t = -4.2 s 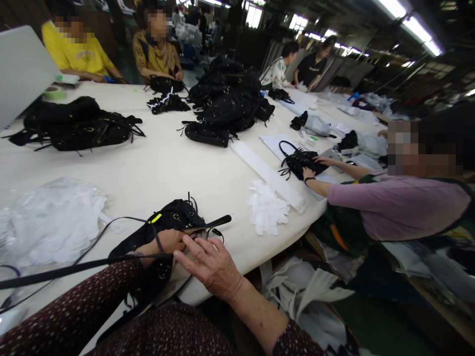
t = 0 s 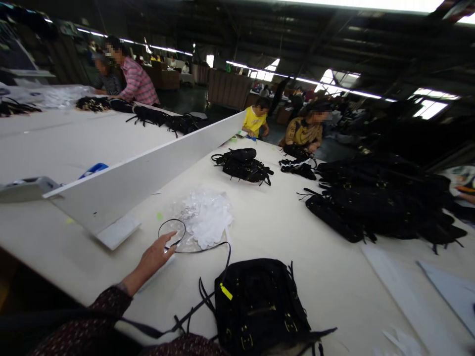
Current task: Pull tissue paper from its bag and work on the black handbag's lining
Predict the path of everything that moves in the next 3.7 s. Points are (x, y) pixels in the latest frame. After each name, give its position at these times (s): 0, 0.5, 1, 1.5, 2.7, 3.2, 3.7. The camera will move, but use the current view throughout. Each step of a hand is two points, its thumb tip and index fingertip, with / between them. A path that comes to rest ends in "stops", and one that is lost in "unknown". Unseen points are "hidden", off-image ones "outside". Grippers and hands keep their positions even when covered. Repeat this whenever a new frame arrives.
black handbag with beige lining: (260, 309) (260, 309) (252, 287) (246, 256) stops
clear plastic bag of white tissue paper: (204, 218) (205, 211) (205, 207) (213, 202) (206, 194) (213, 182) (211, 192)
left hand: (174, 245)/(175, 233) (198, 213)/(195, 207) (186, 198)/(187, 198) (206, 215)/(201, 201) (192, 201)/(193, 204) (194, 144)/(193, 145) (198, 166)/(197, 168)

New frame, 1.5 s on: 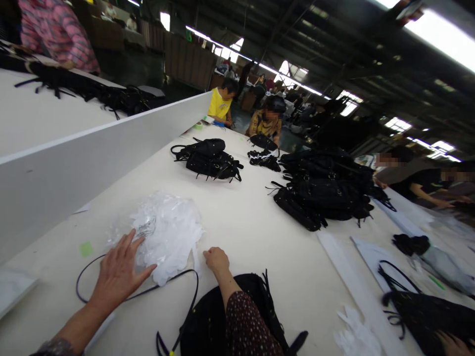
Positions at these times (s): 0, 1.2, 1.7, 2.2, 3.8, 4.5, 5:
clear plastic bag of white tissue paper: (165, 233) (155, 220) (162, 204) (161, 216) (169, 220) stops
left hand: (152, 262)/(143, 238) (123, 245)/(126, 247) (102, 147)/(102, 148) (114, 195)/(118, 195) (91, 258)/(82, 263) unknown
right hand: (207, 253)/(207, 257) (189, 217)/(189, 216) (212, 186)/(210, 189) (219, 227)/(219, 229) (197, 341)/(197, 330) unknown

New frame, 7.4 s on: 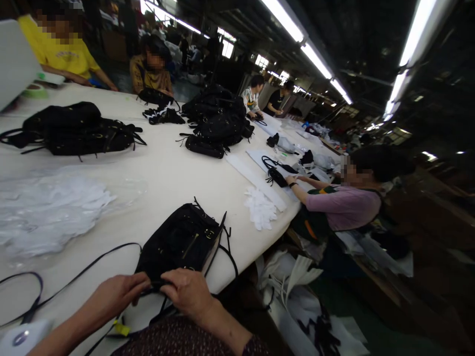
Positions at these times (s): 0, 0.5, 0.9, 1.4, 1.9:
black handbag with beige lining: (180, 247) (182, 250) (179, 254) (169, 253) (170, 250)
right hand: (167, 284)/(164, 277) (190, 252)/(189, 257) (220, 230)/(215, 234) (232, 250)/(232, 254) (233, 242)/(234, 245)

